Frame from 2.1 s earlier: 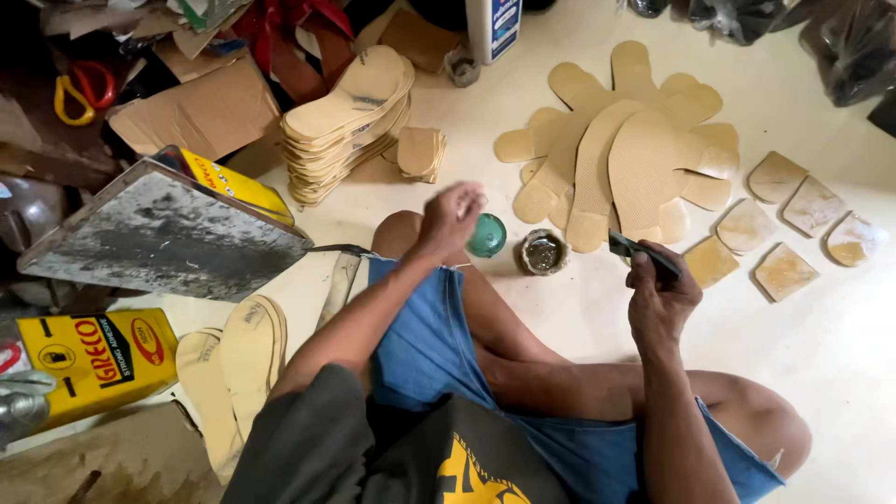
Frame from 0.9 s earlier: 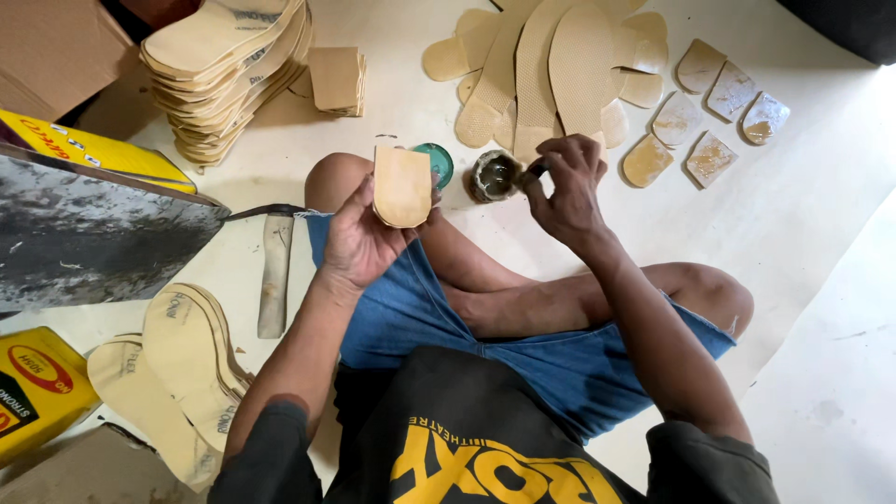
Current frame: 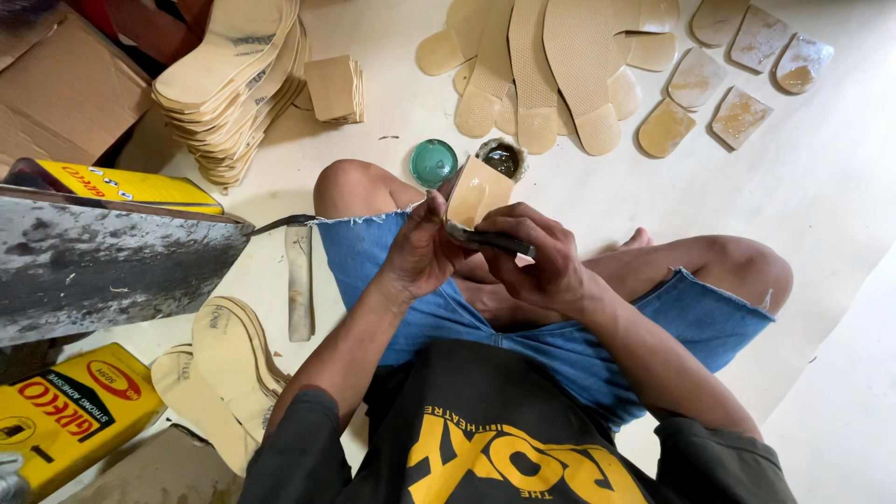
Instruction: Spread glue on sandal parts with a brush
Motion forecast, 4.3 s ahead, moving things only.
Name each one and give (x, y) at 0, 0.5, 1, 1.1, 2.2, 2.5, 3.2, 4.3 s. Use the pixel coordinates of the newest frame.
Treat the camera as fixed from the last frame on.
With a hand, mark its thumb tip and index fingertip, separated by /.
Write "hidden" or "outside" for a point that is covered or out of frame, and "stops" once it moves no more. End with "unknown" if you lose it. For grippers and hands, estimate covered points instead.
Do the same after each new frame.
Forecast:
black glue brush: (490, 239) (505, 234) (503, 228) (525, 179) (575, 148) (521, 214) (541, 188) (543, 206)
tan rounded heel piece: (477, 196) (467, 202) (462, 197) (467, 205) (453, 197) (460, 188) (479, 195) (458, 183)
left hand: (438, 194)/(466, 179) (432, 194)/(460, 164) (427, 194)/(454, 165) (435, 199)/(463, 167) (417, 198)/(445, 156) (428, 191)/(451, 150) (448, 188)/(472, 166) (429, 178)/(451, 163)
right hand: (479, 238)/(475, 225) (492, 227)/(495, 220) (492, 222)/(495, 212) (525, 172)/(520, 169) (575, 150)/(564, 145) (511, 209)/(507, 205) (535, 187)/(527, 183) (541, 200)/(538, 200)

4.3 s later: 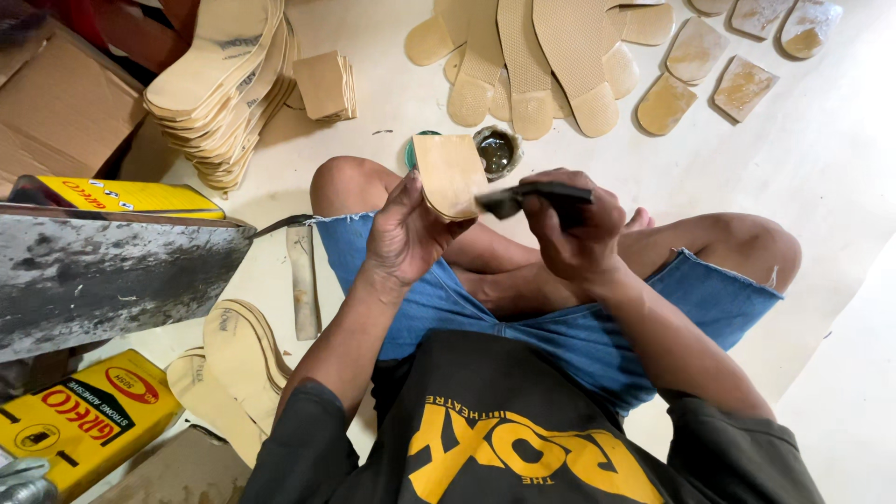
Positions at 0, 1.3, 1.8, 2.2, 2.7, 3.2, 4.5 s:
black glue brush: (532, 195) (490, 148) (504, 180) (468, 235) (484, 234) (532, 154) (486, 236)
tan rounded heel piece: (451, 175) (389, 185) (412, 192) (433, 194) (432, 189) (451, 231) (472, 201)
left hand: (419, 172)/(441, 155) (383, 194)/(374, 172) (392, 200)/(402, 171) (409, 201)/(426, 176) (405, 200)/(421, 173) (416, 229)/(444, 196) (461, 259)/(463, 173)
right hand: (530, 189)/(527, 189) (487, 151)/(497, 156) (506, 177)/(518, 192) (461, 230)/(451, 221) (485, 227)/(475, 225) (530, 147)/(526, 142) (474, 233)/(467, 223)

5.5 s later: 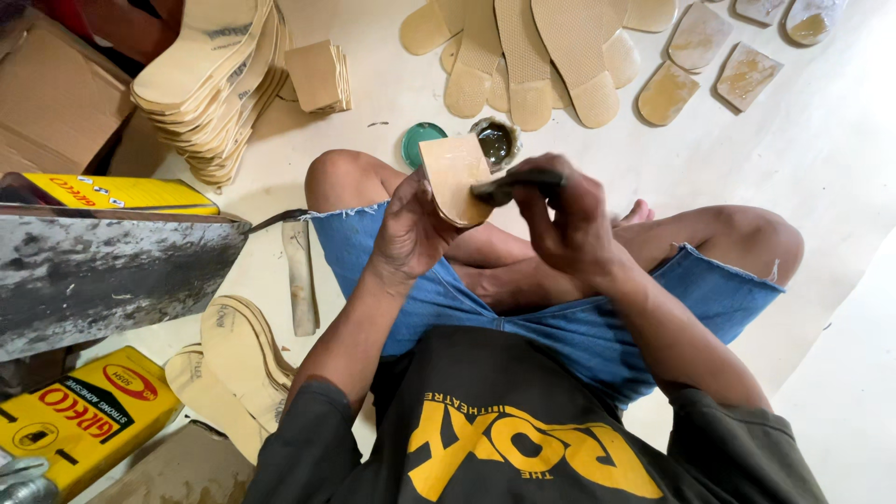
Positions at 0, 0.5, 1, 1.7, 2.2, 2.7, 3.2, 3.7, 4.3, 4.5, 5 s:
black glue brush: (518, 183) (546, 198) (589, 129) (591, 128) (597, 112) (538, 123) (481, 105) (520, 141) (502, 172) (479, 229) (496, 221)
tan rounded heel piece: (456, 179) (538, 144) (680, 151) (709, 128) (698, 125) stops
tan squarish heel piece: (312, 76) (312, 76) (312, 76) (312, 76) (312, 76) (306, 72) (273, 70) (380, 169) (464, 184) (470, 179) (462, 188)
left hand: (429, 180)/(450, 160) (495, 139)/(523, 132) (647, 133)/(661, 140) (683, 131)/(670, 119) (662, 191)/(637, 162) (348, 88)/(324, 73) (297, 86)/(232, 62) (342, 170)/(372, 129) (426, 175)/(457, 148) (427, 181)/(456, 158) (425, 187)/(448, 151)
right hand: (513, 183)/(507, 177) (543, 197)/(533, 186) (585, 132)/(583, 106) (589, 139)/(589, 111) (591, 120)/(594, 97) (537, 125)/(534, 119) (469, 115)/(484, 112) (517, 145)/(521, 144) (489, 179)/(492, 163) (468, 229)/(466, 217) (490, 216)/(487, 208)

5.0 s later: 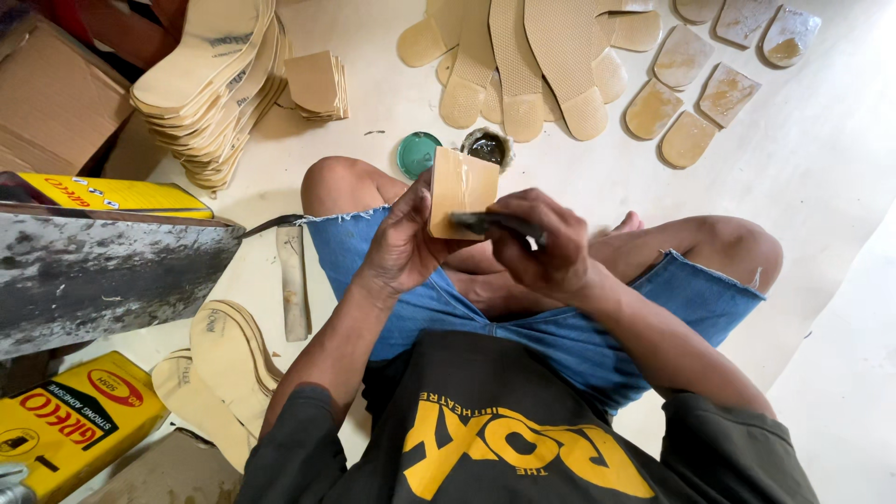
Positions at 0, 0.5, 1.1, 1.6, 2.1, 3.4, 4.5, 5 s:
black glue brush: (497, 224) (497, 223) (531, 146) (573, 140) (525, 146) (533, 163) (555, 165) (493, 146)
tan squarish heel piece: (462, 193) (459, 191) (462, 197) (457, 197) (474, 204) (470, 193) (415, 169) (391, 190)
left hand: (427, 191)/(450, 158) (416, 194)/(443, 156) (421, 198)/(447, 157) (421, 202)/(444, 155) (450, 207)/(469, 167) (437, 186)/(463, 178) (396, 182)/(404, 154) (370, 198)/(386, 174)
right hand: (491, 219)/(489, 211) (486, 217)/(490, 210) (531, 142)/(527, 133) (572, 145)/(559, 149) (524, 149)/(513, 147) (534, 167)/(524, 163) (552, 168)/(542, 169) (488, 151)/(491, 157)

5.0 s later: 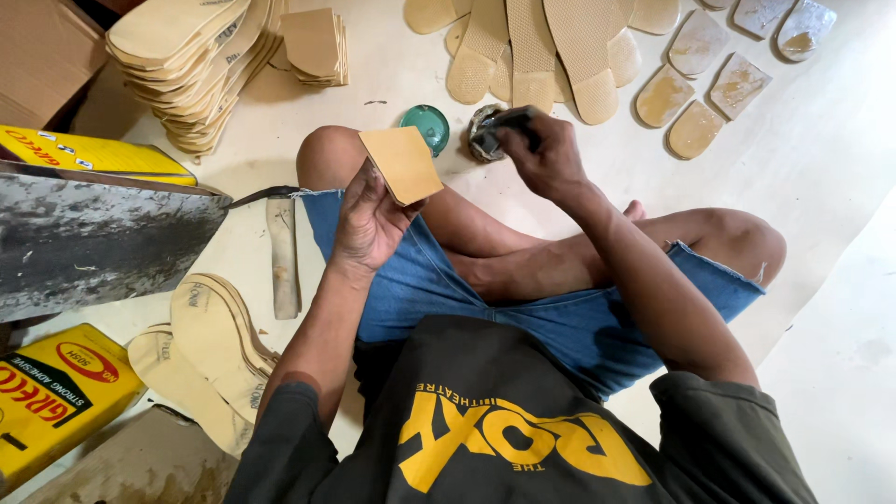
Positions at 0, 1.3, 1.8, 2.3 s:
black glue brush: (505, 123) (543, 162) (552, 159) (561, 149)
tan squarish heel piece: (402, 164) (469, 165) (492, 187) (492, 190)
left hand: (376, 171)/(393, 146) (468, 213)/(432, 120) (497, 230)/(467, 145) (495, 233)/(470, 140)
right hand: (500, 129)/(503, 135) (544, 162)/(536, 180) (544, 157)/(535, 152) (564, 156)/(550, 150)

